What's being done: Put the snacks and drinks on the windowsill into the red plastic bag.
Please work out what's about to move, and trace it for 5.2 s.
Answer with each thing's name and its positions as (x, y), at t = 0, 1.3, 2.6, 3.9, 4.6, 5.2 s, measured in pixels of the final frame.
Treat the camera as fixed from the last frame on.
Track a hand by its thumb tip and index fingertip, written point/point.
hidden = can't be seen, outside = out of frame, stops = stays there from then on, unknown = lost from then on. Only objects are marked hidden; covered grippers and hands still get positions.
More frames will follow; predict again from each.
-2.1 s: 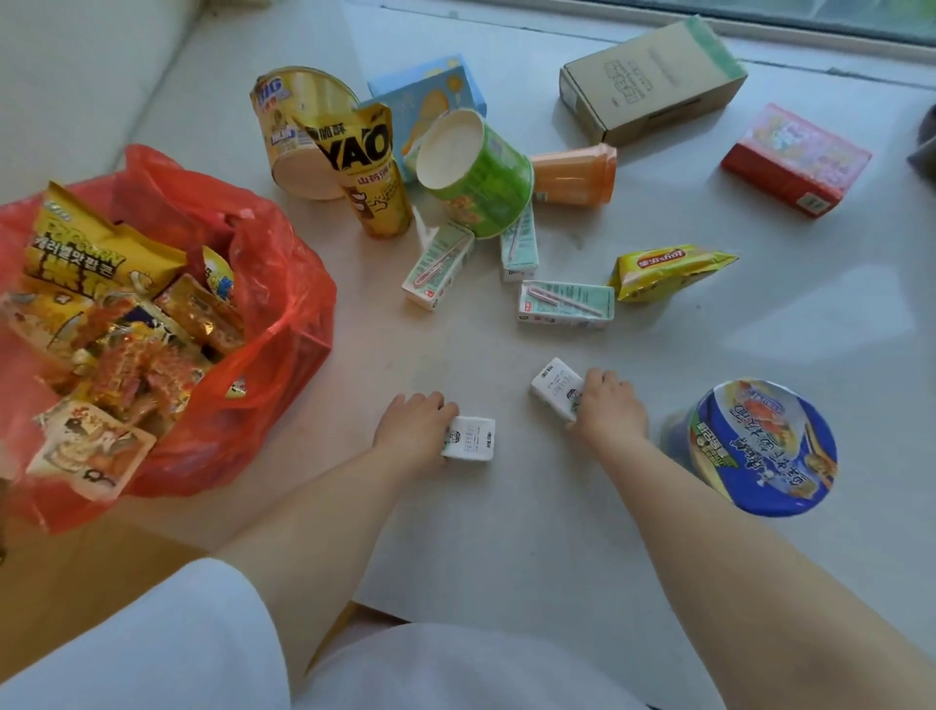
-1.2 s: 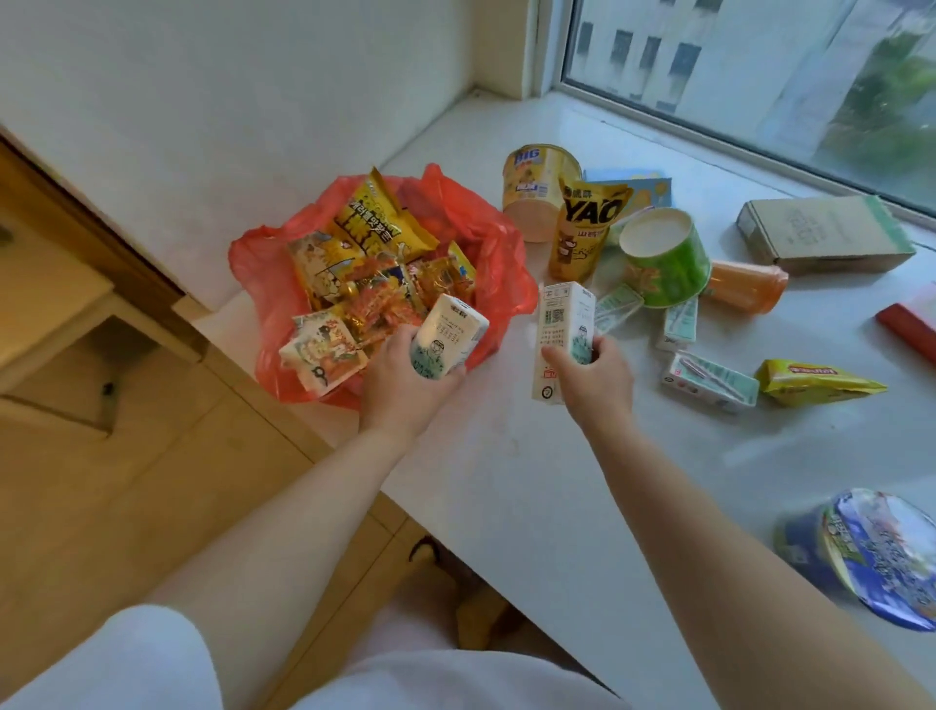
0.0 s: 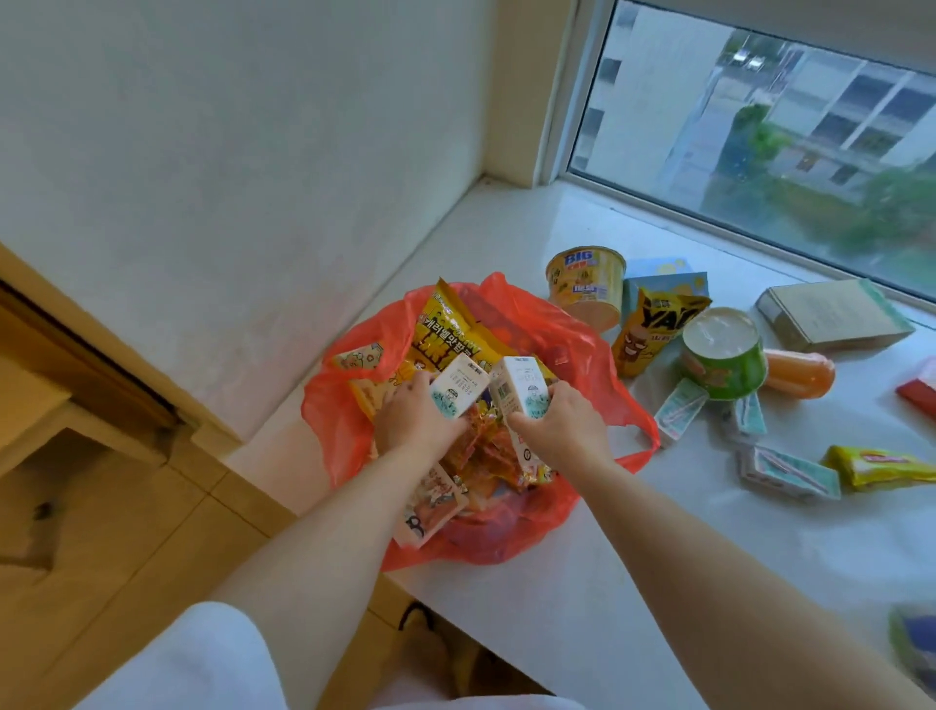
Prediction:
white and green milk carton: (458, 386) (417, 399) (431, 389) stops
white and green milk carton: (679, 410) (679, 410) (695, 391) (731, 451) (468, 387) (460, 409)
white and green milk carton: (790, 473) (790, 473) (772, 472) (774, 460) (541, 385) (494, 385)
left hand: (468, 415)/(431, 381) (515, 372)/(505, 339) (703, 421)/(696, 395) (752, 457)/(719, 428) (488, 402)/(460, 381) (462, 432)/(449, 376)
right hand: (510, 411)/(540, 399) (555, 387)/(554, 367) (796, 482)/(800, 450) (771, 455)/(788, 454) (525, 381)/(553, 381) (472, 389)/(525, 359)

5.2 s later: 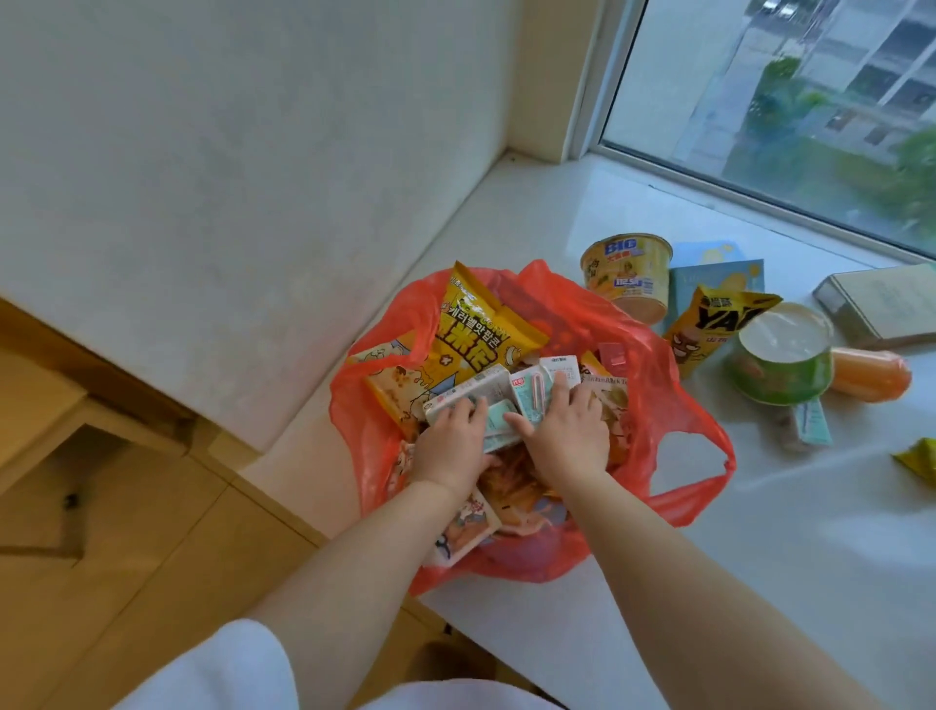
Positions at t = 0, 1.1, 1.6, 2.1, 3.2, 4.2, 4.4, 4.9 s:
white and green milk carton: (493, 425) (464, 439) stops
white and green milk carton: (529, 395) hidden (539, 431) stops
red plastic bag: (512, 422) (515, 406) (507, 419) (503, 417) (544, 462) (517, 436) (519, 443) (498, 415)
left hand: (497, 450)/(480, 388) (341, 177)/(354, 151) (390, 398)/(312, 359) (395, 552)/(407, 565) (544, 396)/(536, 350) (523, 245)/(555, 231) (595, 259)/(614, 244) (660, 261)/(616, 226)
right hand: (508, 405)/(565, 368) (436, 367)/(447, 336) (477, 476)/(485, 475) (623, 625)/(594, 595) (631, 452)/(634, 405) (678, 365)/(677, 372) (649, 349)/(670, 351) (672, 321)/(728, 329)

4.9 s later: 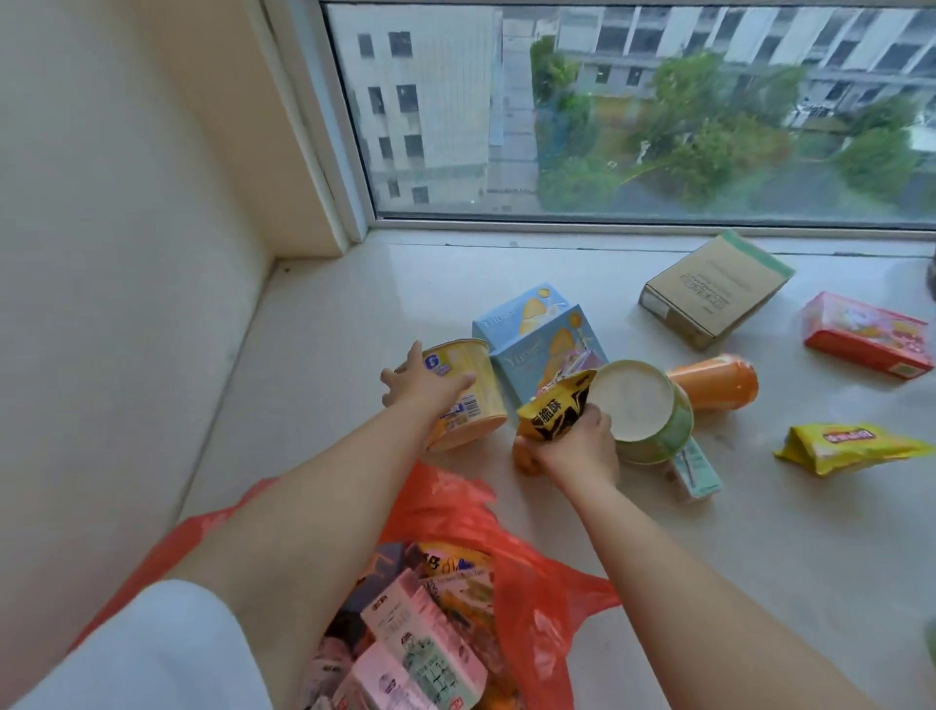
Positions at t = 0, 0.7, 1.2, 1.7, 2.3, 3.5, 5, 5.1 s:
yellow BIG noodle cup: (462, 391) (454, 403) (446, 349) (387, 372) (236, 676) outside outside outside
yellow YAO snack pouch: (550, 417) (515, 400) (506, 374) (557, 460) outside (444, 627) (418, 620) (418, 620)
left hand: (473, 371)/(414, 339) (465, 380)/(412, 369) (431, 309)/(430, 319) (345, 393)/(305, 278) outside/(124, 596) outside/(186, 697) (336, 551)/(319, 516) (363, 538)/(341, 500)
right hand: (515, 438)/(576, 412) (494, 407)/(493, 400) (499, 358)/(484, 346) (589, 466)/(478, 382) outside/(388, 681) (421, 695)/(421, 559) (411, 569)/(395, 534) (442, 558)/(431, 510)

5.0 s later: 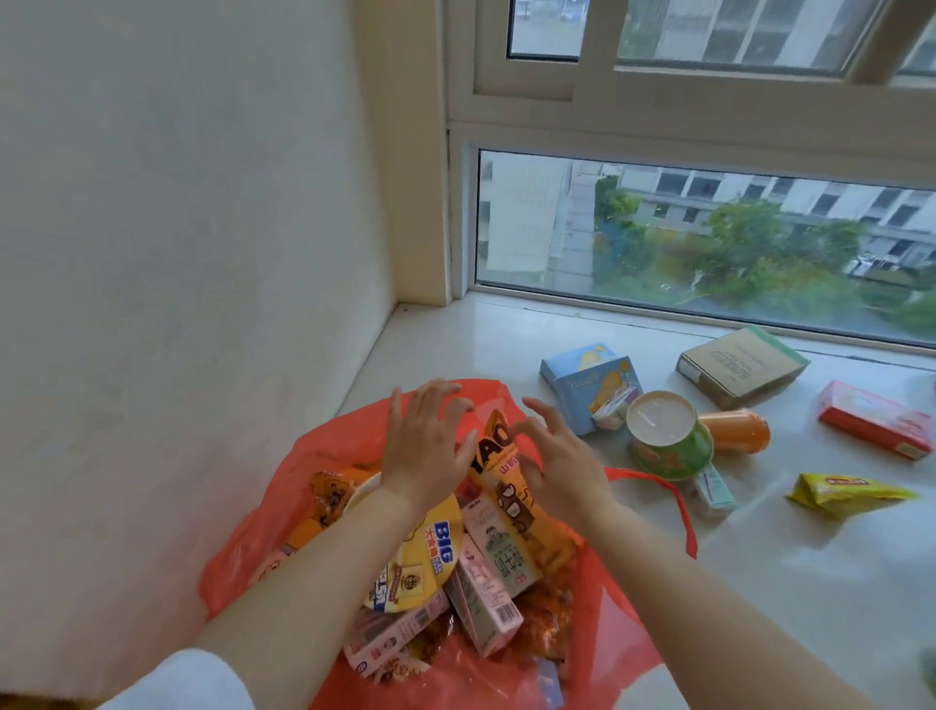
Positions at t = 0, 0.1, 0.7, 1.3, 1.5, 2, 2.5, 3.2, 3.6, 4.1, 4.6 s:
white and green milk carton: (712, 489) (712, 489) (712, 489) (714, 481) (707, 482) (729, 532) (801, 481) (607, 523) (563, 548) (551, 554) (533, 576)
green noodle cup: (668, 435) (668, 435) (668, 435) (689, 437) (687, 439) (698, 484) (736, 414) (497, 534) (513, 671) (488, 666) (458, 660)
left hand: (474, 432)/(469, 408) (492, 425)/(485, 398) (692, 447)/(693, 409) (700, 442)/(666, 384) (699, 438)/(665, 388) (712, 492)/(684, 431) (764, 446)/(685, 372) (519, 604)/(463, 504) outside/(510, 605) (494, 700)/(499, 560) (468, 703)/(438, 570)
right hand: (518, 448)/(509, 429) (538, 444)/(533, 418) (739, 502)/(742, 485) (703, 499)/(727, 483) (692, 501)/(719, 485) (723, 557)/(744, 556) (770, 514)/(769, 490) (588, 551)/(599, 504) (550, 569)/(569, 528) (538, 569)/(558, 529) (522, 590)/(547, 549)

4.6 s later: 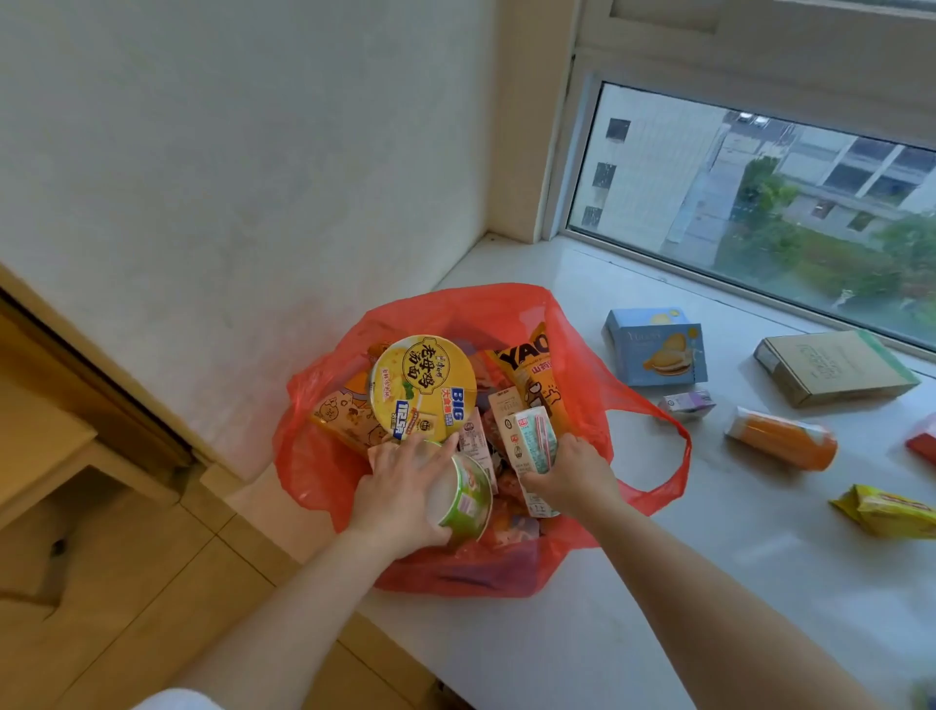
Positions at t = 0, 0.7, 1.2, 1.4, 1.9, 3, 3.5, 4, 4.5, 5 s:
white and green milk carton: (532, 455) (521, 453) (520, 458) (513, 459) (503, 483) stops
red plastic bag: (465, 439) (465, 439) (452, 427) (446, 428) (433, 411) stops
green noodle cup: (455, 498) (428, 466) (422, 464) (429, 461) (412, 464) hidden hidden hidden hidden hidden
orange drink cup: (782, 438) (782, 438) (782, 438) (782, 438) (782, 438) (782, 438) (773, 438) (757, 439) (746, 432) (751, 467)
small purple drink carton: (686, 404) (686, 404) (686, 404) (686, 404) (686, 404) (686, 404) (682, 406) (680, 359) (677, 385) (699, 399)
blue biscuit box: (660, 354) (660, 354) (660, 354) (660, 354) (660, 354) (660, 354) (660, 354) (664, 352) (673, 395) (703, 421)
left hand: (454, 529)/(456, 427) (455, 544)/(445, 548) (445, 493)/(438, 497) (448, 485)/(444, 481) (490, 448)/(481, 436) (696, 407)/(691, 391) (674, 418)/(664, 395) (684, 372)/(660, 354) (681, 391)/(672, 384) (705, 411)/(704, 410)
right hand: (522, 468)/(554, 448) (508, 467)/(536, 452) (508, 473)/(538, 456) (499, 473)/(527, 462) (526, 427)/(532, 415) (804, 462)/(812, 440) (763, 447)/(769, 405) (738, 434)/(750, 415) (732, 418)/(755, 412) (742, 433)/(762, 453)

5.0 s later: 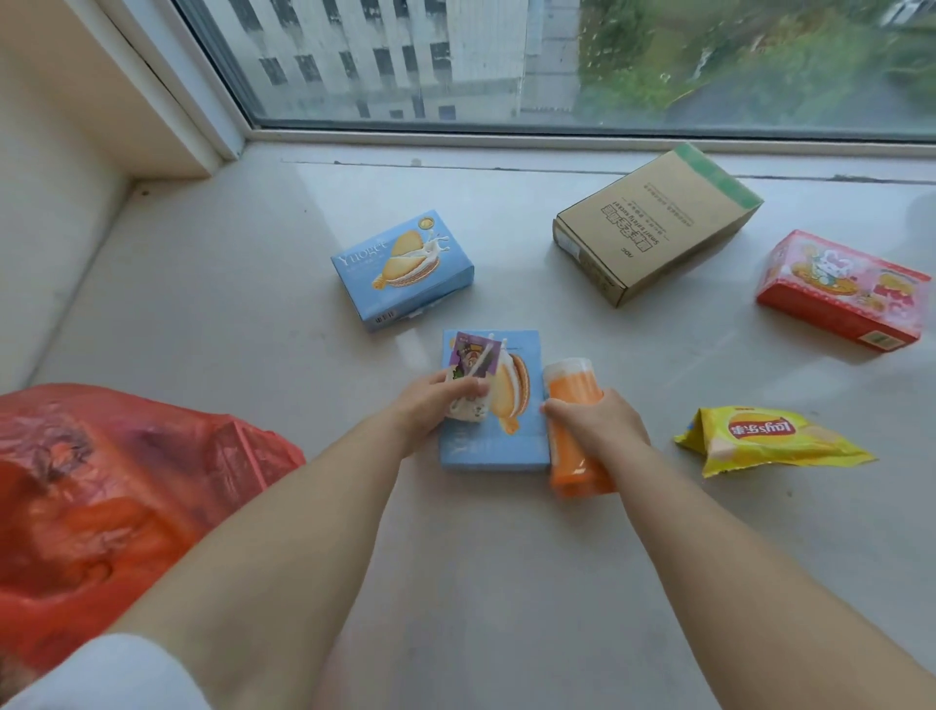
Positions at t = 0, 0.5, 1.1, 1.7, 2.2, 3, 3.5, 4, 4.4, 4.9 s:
red plastic bag: (132, 520) (132, 520) (132, 520) (132, 520) (132, 520) (132, 520) (48, 670) outside hidden hidden
orange drink cup: (578, 427) (618, 526) outside outside outside outside outside stops
small purple drink carton: (472, 375) (502, 474) outside hidden hidden outside outside outside outside outside
blue biscuit box: (493, 400) (520, 506) outside outside hidden outside outside outside outside outside
left hand: (485, 391)/(484, 389) (529, 488)/(509, 463) outside/(478, 582) outside unknown
right hand: (545, 400)/(585, 403) (573, 497)/(621, 490) outside/(732, 613) outside outside outside (125, 676)/(143, 689) outside outside outside

